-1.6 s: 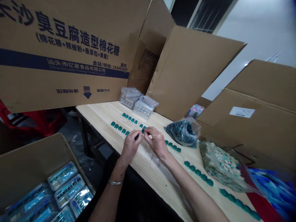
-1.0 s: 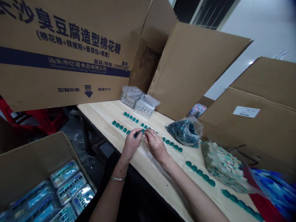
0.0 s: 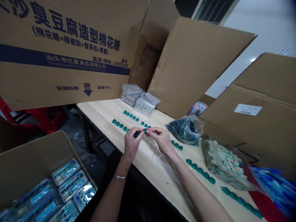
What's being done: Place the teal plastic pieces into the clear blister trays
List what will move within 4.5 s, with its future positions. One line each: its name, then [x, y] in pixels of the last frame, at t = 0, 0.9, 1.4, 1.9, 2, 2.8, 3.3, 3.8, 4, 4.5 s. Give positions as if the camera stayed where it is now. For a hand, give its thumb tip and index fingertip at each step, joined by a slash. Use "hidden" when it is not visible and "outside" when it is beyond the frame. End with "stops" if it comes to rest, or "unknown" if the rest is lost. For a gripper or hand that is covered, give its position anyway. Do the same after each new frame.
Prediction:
handful of teal plastic pieces: [136, 134] [139, 134] [153, 143] [169, 154] [172, 156] [118, 133] [120, 133] [123, 133] [124, 133] [126, 134]
teal plastic piece: [145, 131] [149, 130] [163, 138] [179, 146] [182, 148] [140, 131] [136, 134] [135, 134] [134, 134] hidden
right hand: [148, 131]/[146, 130] [179, 139]/[175, 140] unknown

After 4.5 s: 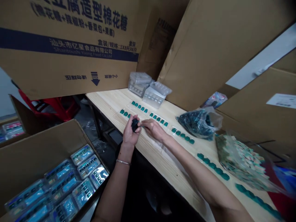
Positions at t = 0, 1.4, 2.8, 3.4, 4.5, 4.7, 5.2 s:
handful of teal plastic pieces: [135, 125] [143, 125] [148, 126] [134, 122] [145, 127] [147, 127] [150, 126]
teal plastic piece: hidden [154, 121] [157, 126] [152, 127] hidden hidden hidden
teal plastic piece: hidden hidden hidden hidden hidden [151, 122] [159, 119]
left hand: [133, 115]/[136, 115] [151, 121]/[153, 121] [154, 125]/[155, 124] [142, 119]/[142, 118] [143, 117]/[148, 117] [145, 117]/[150, 118] [158, 123]/[158, 123]
right hand: [145, 126]/[140, 126] [159, 123]/[157, 121] [161, 126]/[160, 125] [155, 128]/[150, 127] [149, 127]/[146, 125] [155, 123]/[153, 123] [162, 123]/[160, 119]

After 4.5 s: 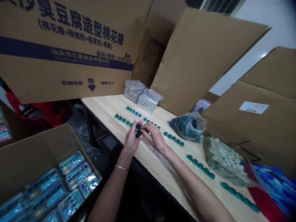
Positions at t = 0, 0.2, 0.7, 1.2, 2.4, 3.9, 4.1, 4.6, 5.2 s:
handful of teal plastic pieces: [138, 131] [140, 131] [143, 129] [144, 131] [147, 133] [131, 126] [131, 126] [138, 131] [145, 132]
teal plastic piece: hidden [144, 126] [150, 123] [153, 127] [153, 129] [146, 133] [145, 134] hidden hidden
left hand: [136, 121]/[141, 122] [138, 122]/[143, 122] [150, 127]/[150, 127] [151, 129]/[152, 128] [151, 131]/[152, 130] [139, 124]/[139, 124] [139, 123]/[139, 123] [136, 122]/[140, 122] [148, 126]/[150, 124]
right hand: [141, 130]/[139, 129] [147, 126]/[146, 127] [153, 126]/[152, 123] [157, 127]/[154, 125] [157, 130]/[152, 126] [147, 134]/[145, 133] [146, 135]/[145, 136] [145, 135]/[143, 132] [155, 129]/[155, 125]

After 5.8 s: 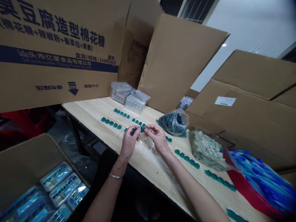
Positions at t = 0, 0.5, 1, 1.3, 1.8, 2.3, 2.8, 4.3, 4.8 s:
handful of teal plastic pieces: [133, 131] [132, 132] [124, 130] [118, 129] [123, 130] [134, 134] [136, 134] [133, 136] [128, 133]
teal plastic piece: [143, 128] [140, 129] [145, 129] [140, 137] [136, 137] hidden hidden hidden [139, 137]
teal plastic piece: hidden hidden [130, 124] [123, 123] [128, 123] [141, 128] [144, 130] [141, 139] [142, 139]
left hand: [140, 128]/[140, 127] [136, 127]/[136, 127] [129, 125]/[129, 125] [121, 124]/[120, 123] [127, 125]/[126, 124] [140, 129]/[140, 128] [144, 131]/[141, 132] [140, 135]/[139, 139] [135, 128]/[138, 130]
right hand: [145, 131]/[145, 127] [144, 132]/[146, 127] [147, 132]/[146, 128] [141, 137]/[138, 136] [139, 139]/[135, 141] [143, 130]/[142, 126] [148, 132]/[147, 129] [142, 139]/[142, 140] [143, 138]/[142, 140]

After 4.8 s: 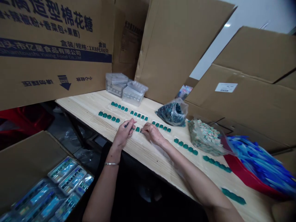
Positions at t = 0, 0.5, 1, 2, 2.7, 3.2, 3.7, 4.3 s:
handful of teal plastic pieces: [126, 125] [136, 126] [149, 133] [153, 135] [154, 137] [139, 128] [140, 130] [143, 130]
teal plastic piece: hidden hidden [157, 130] [162, 136] [162, 137] [153, 136] [149, 136] hidden
left hand: [133, 120]/[136, 122] [134, 121]/[138, 120] [154, 128]/[155, 125] [160, 134]/[161, 133] [160, 136]/[160, 136] [147, 127]/[146, 127] [144, 123]/[146, 123] [144, 123]/[150, 119]
right hand: [142, 130]/[141, 131] [140, 131]/[140, 130] [162, 131]/[161, 129] [165, 136]/[163, 132] [166, 136]/[163, 136] [155, 136]/[153, 136] [149, 137]/[147, 139] [149, 131]/[145, 128]

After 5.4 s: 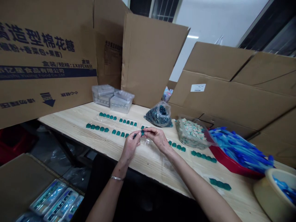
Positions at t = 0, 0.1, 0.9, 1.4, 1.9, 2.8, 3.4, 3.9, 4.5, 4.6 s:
handful of teal plastic pieces: [135, 136] [134, 136] [138, 138] [139, 138] [138, 138] [137, 137] [128, 135] [129, 135] [131, 140] [133, 142]
teal plastic piece: [142, 133] [142, 133] [144, 132] [143, 135] [144, 134] [144, 136] [144, 141] [142, 143] stops
left hand: [141, 132]/[143, 132] [141, 132]/[144, 132] [143, 135]/[145, 132] [142, 137]/[144, 134] [143, 137]/[145, 134] [142, 137]/[144, 134] [135, 134]/[134, 134] [136, 132]/[136, 133] stops
right hand: [144, 134]/[143, 131] [145, 134]/[144, 130] [146, 133]/[144, 131] [146, 136]/[142, 134] [145, 136]/[144, 130] [146, 135]/[144, 132] [145, 141]/[142, 140] [142, 142]/[140, 145] [142, 144]/[140, 142] [141, 144]/[140, 142]

